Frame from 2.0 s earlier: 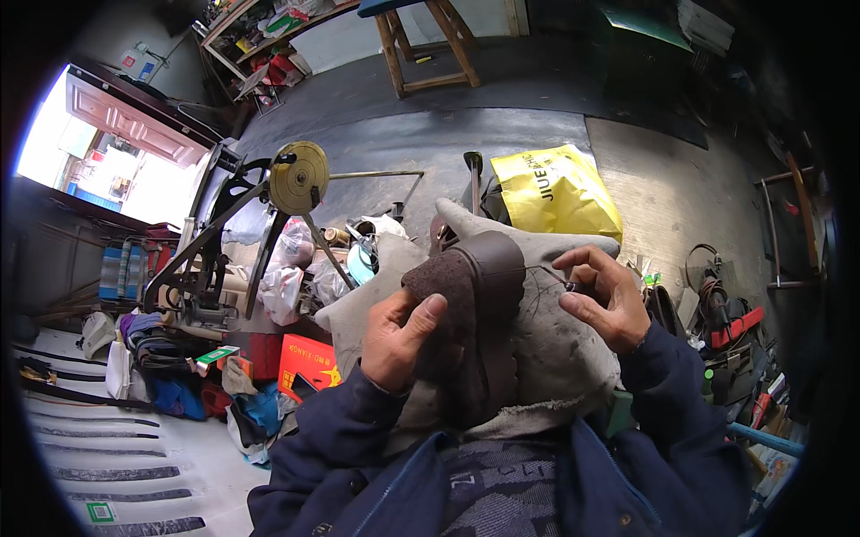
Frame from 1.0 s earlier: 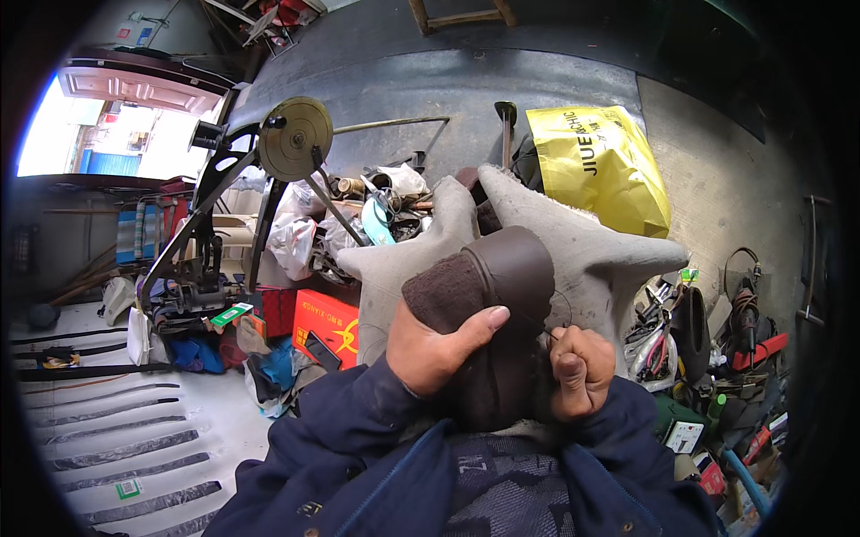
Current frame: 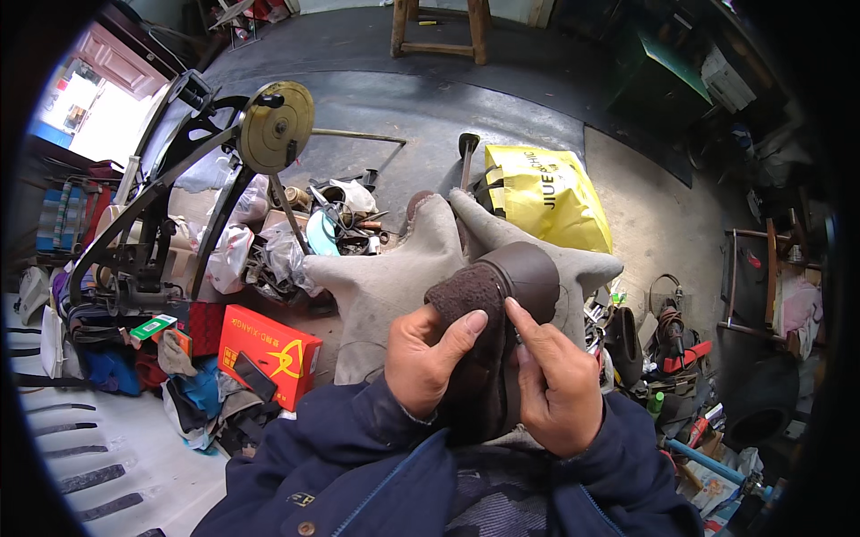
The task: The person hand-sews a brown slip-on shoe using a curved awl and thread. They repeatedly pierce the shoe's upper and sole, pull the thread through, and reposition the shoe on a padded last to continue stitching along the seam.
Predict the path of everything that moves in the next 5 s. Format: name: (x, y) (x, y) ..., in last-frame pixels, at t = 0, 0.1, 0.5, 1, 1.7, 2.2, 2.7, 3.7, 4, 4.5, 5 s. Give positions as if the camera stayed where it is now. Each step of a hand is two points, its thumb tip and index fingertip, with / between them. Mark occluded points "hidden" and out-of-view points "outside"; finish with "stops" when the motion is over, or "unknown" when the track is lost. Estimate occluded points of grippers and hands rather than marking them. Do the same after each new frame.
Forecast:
brown slip-on shoe: (489, 333) (490, 334) (495, 330) (502, 338) (499, 330) (504, 327) (481, 333) (506, 330) (499, 333) (494, 335) (482, 332)
curved sewing awl: (520, 334) (517, 333) (518, 334) (565, 348) (595, 293) (579, 288) (563, 283) (544, 303) (668, 298) (572, 282) (603, 251)
dark sewing thread: hidden hidden hidden hidden (400, 364) (388, 330) (378, 303) (510, 286) (568, 281) (511, 266) (516, 255)
left hand: (478, 319)/(492, 300) (478, 321)/(492, 300) (484, 331)/(497, 313) (487, 339)/(499, 314) (496, 356)/(484, 309) (495, 352)/(483, 307) (342, 305)/(328, 343) (486, 303)/(493, 289) (478, 267)/(475, 260) (457, 270)/(456, 262) (409, 322)/(402, 318)
right hand: (530, 357)/(514, 301) (522, 360)/(510, 298) (525, 371)/(514, 301) (570, 361)/(569, 304) (611, 297)/(570, 331) (571, 306)/(570, 308) (512, 312)/(542, 290) (543, 312)/(544, 290) (638, 313)/(631, 300) (553, 298)/(555, 280) (604, 242)/(581, 269)

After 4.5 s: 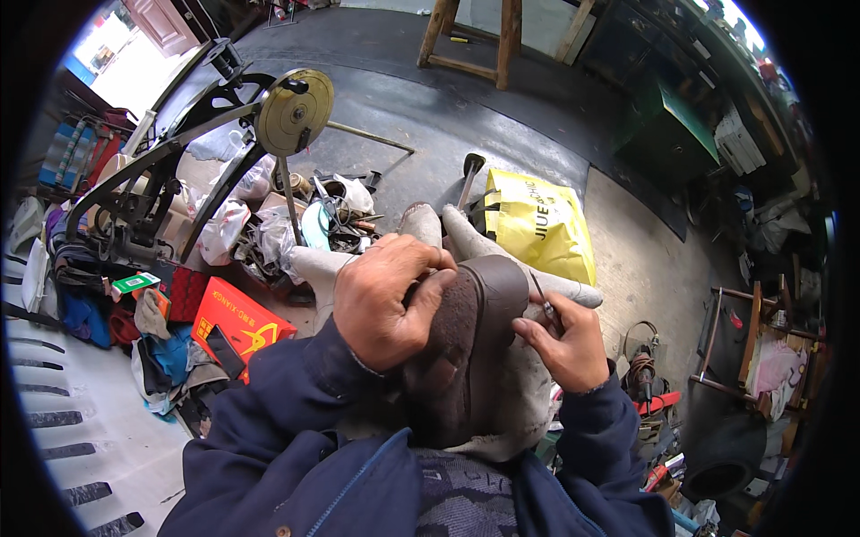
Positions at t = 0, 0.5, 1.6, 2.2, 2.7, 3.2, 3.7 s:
curved sewing awl: (548, 309) (582, 281) (564, 307) (568, 299) (556, 325) (573, 310) (503, 344)
dark sewing thread: (492, 283) (498, 273) (492, 274) (349, 357) (454, 333) (539, 309) hidden
left hand: (440, 276)/(441, 269) (386, 320)/(380, 315) (308, 311)/(319, 352) (235, 308)/(231, 298) (482, 352)/(472, 312) (471, 323)/(469, 296) (461, 320)/(464, 298)
right hand: (527, 321)/(533, 305) (584, 274)/(558, 295) (546, 302)/(526, 322) (555, 285)/(531, 304) (538, 306)/(516, 328) (573, 318)/(575, 285) (505, 365)/(504, 319)

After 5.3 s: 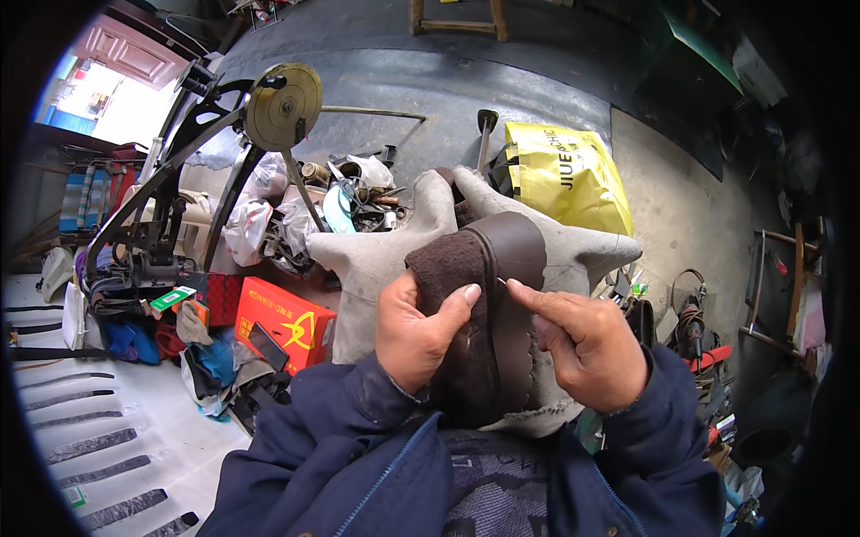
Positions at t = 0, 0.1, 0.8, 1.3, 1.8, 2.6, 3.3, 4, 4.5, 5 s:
brown slip-on shoe: (481, 315) (482, 314) (486, 310) (486, 311) (487, 310) (507, 277) (501, 295) (489, 313) (483, 314) (476, 308)
curved sewing awl: (527, 298) (526, 289) (526, 275) (524, 271) (526, 269) (545, 256) (550, 254) (538, 275) (525, 273) (536, 270)
left hand: (473, 290)/(478, 262) (475, 290)/(479, 259) (480, 279)/(485, 258) (481, 278)/(484, 253) (472, 282)/(480, 262) (496, 272)/(494, 250) (464, 290)/(465, 271) (421, 295)/(436, 285) (472, 294)/(486, 259) (451, 301)/(471, 282)
right hand: (549, 321)/(512, 281) (560, 306)/(517, 280) (543, 286)/(510, 272) (540, 283)/(513, 271) (541, 277)/(521, 269) (553, 263)/(546, 258) (549, 269)/(533, 258) (541, 287)/(534, 276) (522, 286)/(528, 262) (507, 293)/(541, 259)

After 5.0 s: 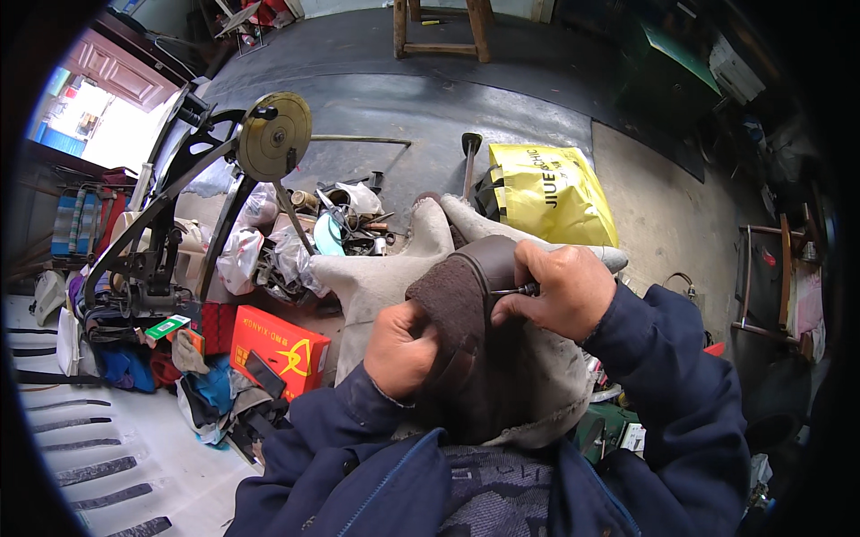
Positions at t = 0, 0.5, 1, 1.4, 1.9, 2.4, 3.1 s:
curved sewing awl: (525, 290) (527, 285) (569, 313) (598, 333) (545, 357) (544, 317) (536, 301)
dark sewing thread: hidden hidden (543, 291) (559, 306) (527, 343) (521, 300) (364, 297)
left hand: (446, 324)/(464, 305) (439, 320)/(460, 316) (425, 310)/(446, 298) (464, 313)/(461, 284) (487, 310)/(485, 283) (448, 325)/(449, 320) (270, 267)/(297, 288)
right hand: (500, 314)/(530, 280) (497, 311)/(542, 281) (551, 319)/(552, 286) (615, 310)/(593, 325) (545, 368)/(548, 384) (496, 335)/(530, 329) (486, 318)/(519, 297)

